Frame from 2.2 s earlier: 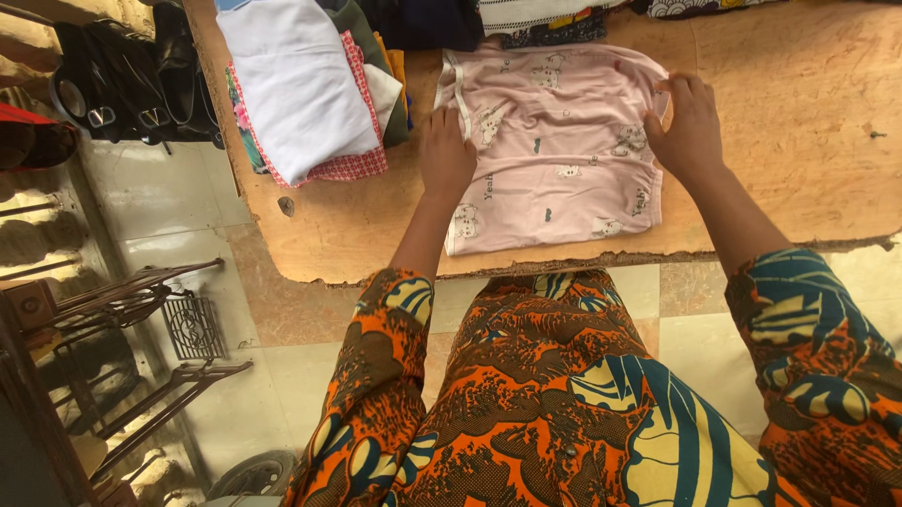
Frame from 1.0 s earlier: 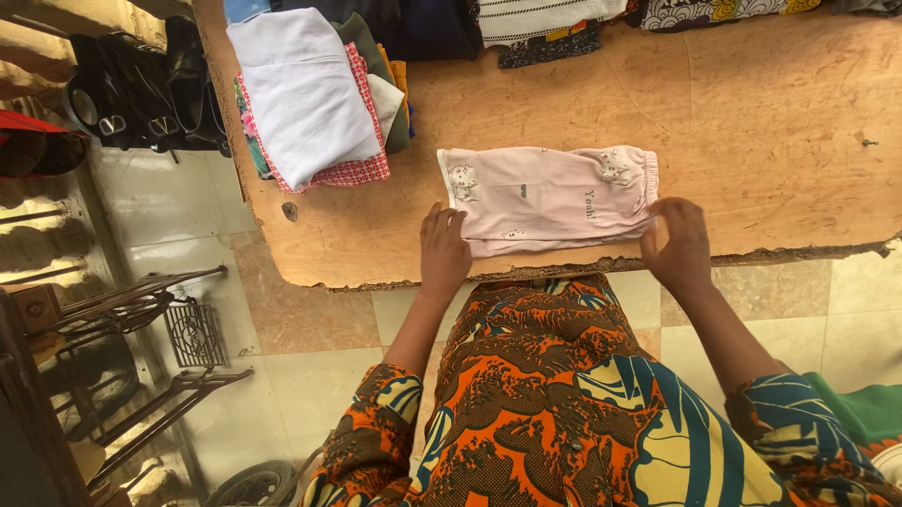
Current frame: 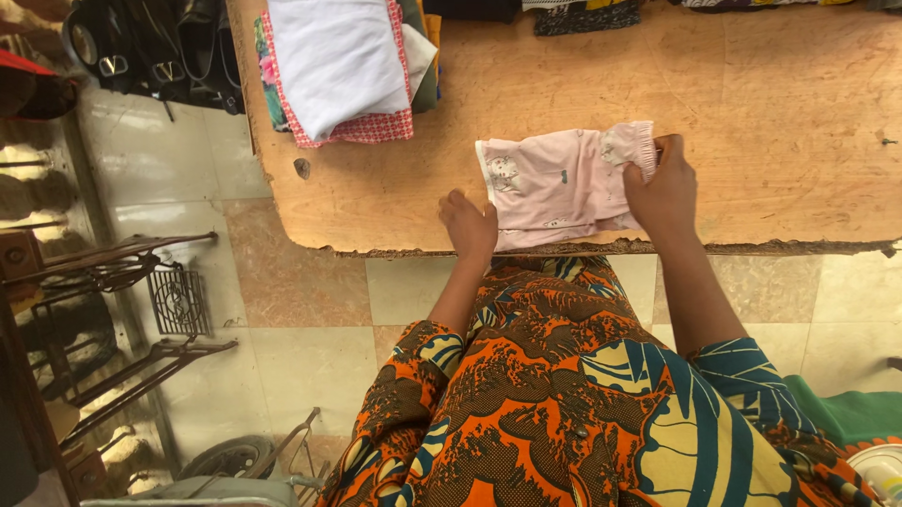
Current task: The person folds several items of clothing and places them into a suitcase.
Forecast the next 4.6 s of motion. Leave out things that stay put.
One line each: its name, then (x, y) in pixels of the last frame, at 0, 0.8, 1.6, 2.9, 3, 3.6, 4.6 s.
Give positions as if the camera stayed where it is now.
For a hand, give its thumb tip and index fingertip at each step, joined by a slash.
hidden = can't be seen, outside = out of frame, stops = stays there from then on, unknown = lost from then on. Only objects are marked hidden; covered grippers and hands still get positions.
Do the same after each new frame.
pink printed shorts: (561, 184) (574, 178) (586, 177) (478, 242) (435, 271) (222, 426) outside
left hand: (488, 205)/(459, 194) (504, 165)/(477, 172) (548, 189)/(554, 182) (457, 249)/(463, 242) (407, 284)/(417, 269) (204, 454)/(222, 419) outside/(12, 501)
right hand: (631, 166)/(653, 148) (646, 179)/(673, 166) (617, 174)/(644, 155) (489, 221)/(488, 227) (438, 248)/(434, 247) (200, 421)/(218, 403) outside

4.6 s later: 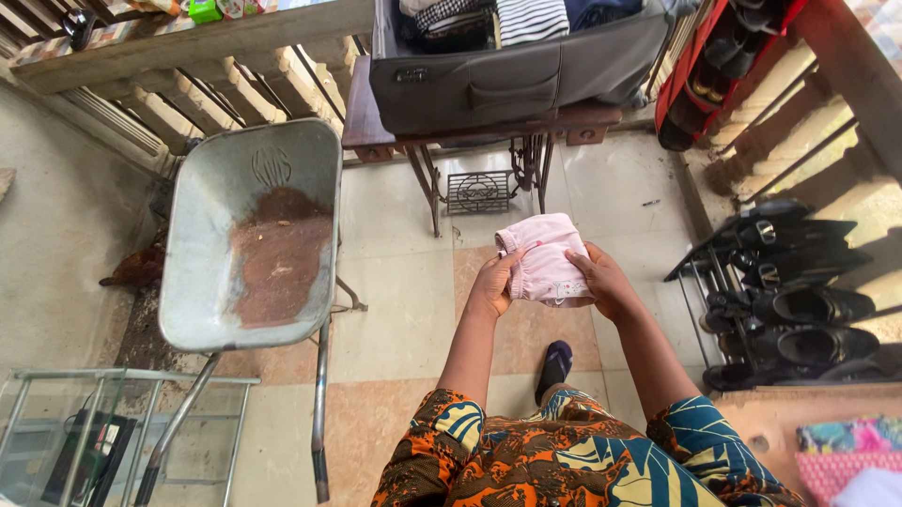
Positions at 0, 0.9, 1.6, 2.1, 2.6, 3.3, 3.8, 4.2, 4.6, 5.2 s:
pink printed shorts: (544, 259) (479, 125) (456, 78) (504, 45) (546, 34) (573, 44) (567, 50) (552, 9) stops
left hand: (521, 249)/(529, 247) (451, 114)/(475, 123) (453, 95)/(462, 99) (495, 58)/(502, 68) (528, 66)/(510, 36) (563, 75)/(563, 51) (560, 81)/(554, 54) (589, 85)/(592, 75) (579, 113)/(588, 99) (599, 299)/(619, 288)
right hand: (569, 250)/(560, 248) (506, 126)/(502, 128) (491, 97)/(495, 94) (539, 66)/(541, 61) (581, 59)/(597, 39) (565, 66)/(575, 55) (575, 95)/(579, 84) (593, 71)/(587, 71) (583, 100)/(580, 98) (599, 290)/(606, 283)

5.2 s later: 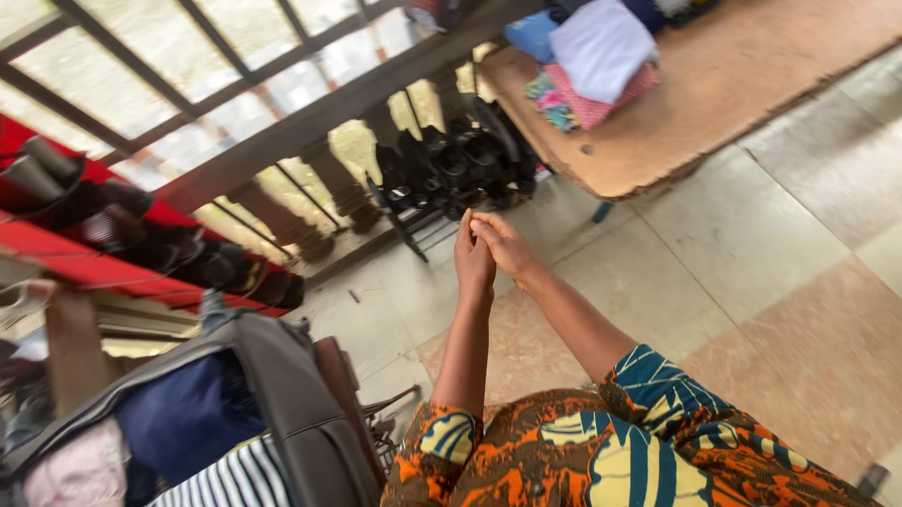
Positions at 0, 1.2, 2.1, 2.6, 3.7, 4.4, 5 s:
black garment: (599, 4) (599, 4) (599, 4) outside (734, 65) (835, 2) (770, 23)
left hand: (486, 221)/(472, 207) (760, 151)/(742, 136) (687, 12)/(679, 2) outside (732, 58)/(712, 76) outside/(771, 14) (740, 44)/(711, 50)
right hand: (478, 221)/(469, 218) (755, 144)/(739, 146) outside outside (804, 21)/(798, 30) outside outside

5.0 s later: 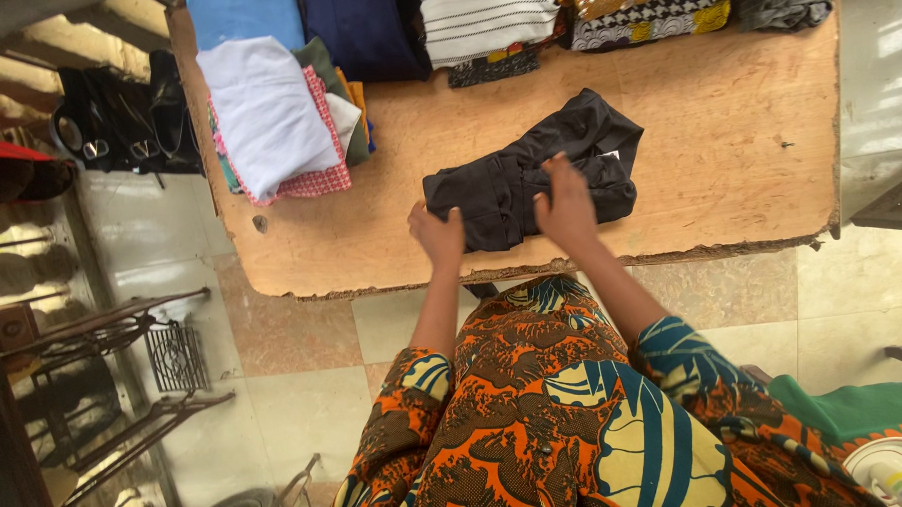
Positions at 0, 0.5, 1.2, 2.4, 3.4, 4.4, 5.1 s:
black garment: (533, 176) (544, 179) (532, 175) (543, 175) (517, 185) (529, 205) (538, 189)
left hand: (456, 208)/(424, 198) (484, 200)/(476, 183) (447, 203)/(440, 174) (426, 251)/(411, 224) (419, 157)/(418, 151) (421, 219)/(418, 205) (421, 267)/(424, 261)
right hand: (538, 195)/(548, 161) (555, 191)/(565, 152) (582, 181)/(596, 141) (649, 240)/(636, 217) (597, 139)/(610, 95) (652, 176)/(638, 152) (641, 243)/(624, 230)

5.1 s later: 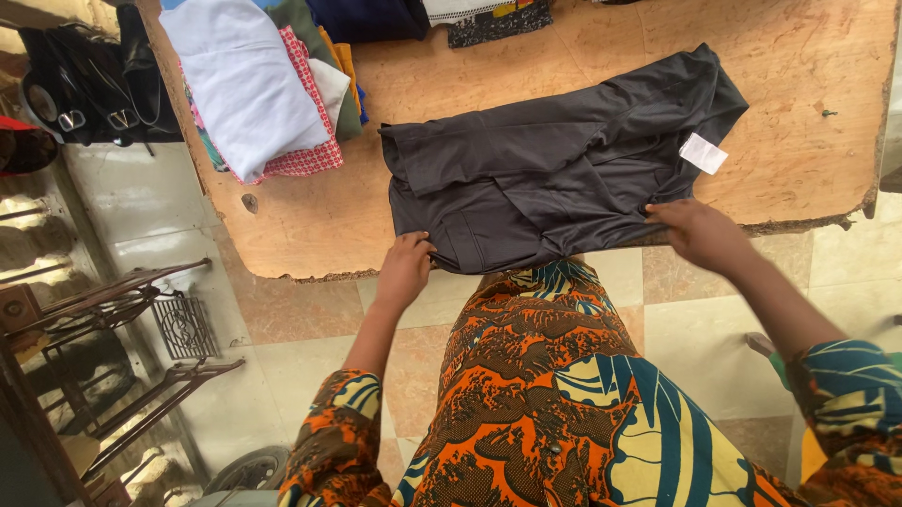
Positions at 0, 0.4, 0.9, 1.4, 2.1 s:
black garment: (552, 166) (545, 141) (557, 138) (554, 148) (498, 157)
left hand: (426, 254)/(429, 247) (396, 151)/(391, 141) (558, 185)/(573, 140) (595, 162)/(581, 129) (508, 173)/(500, 155)
right hand: (668, 229)/(649, 215) (672, 98)/(678, 89) (667, 137)/(738, 107) (654, 145)/(677, 110) (530, 123)/(536, 70)

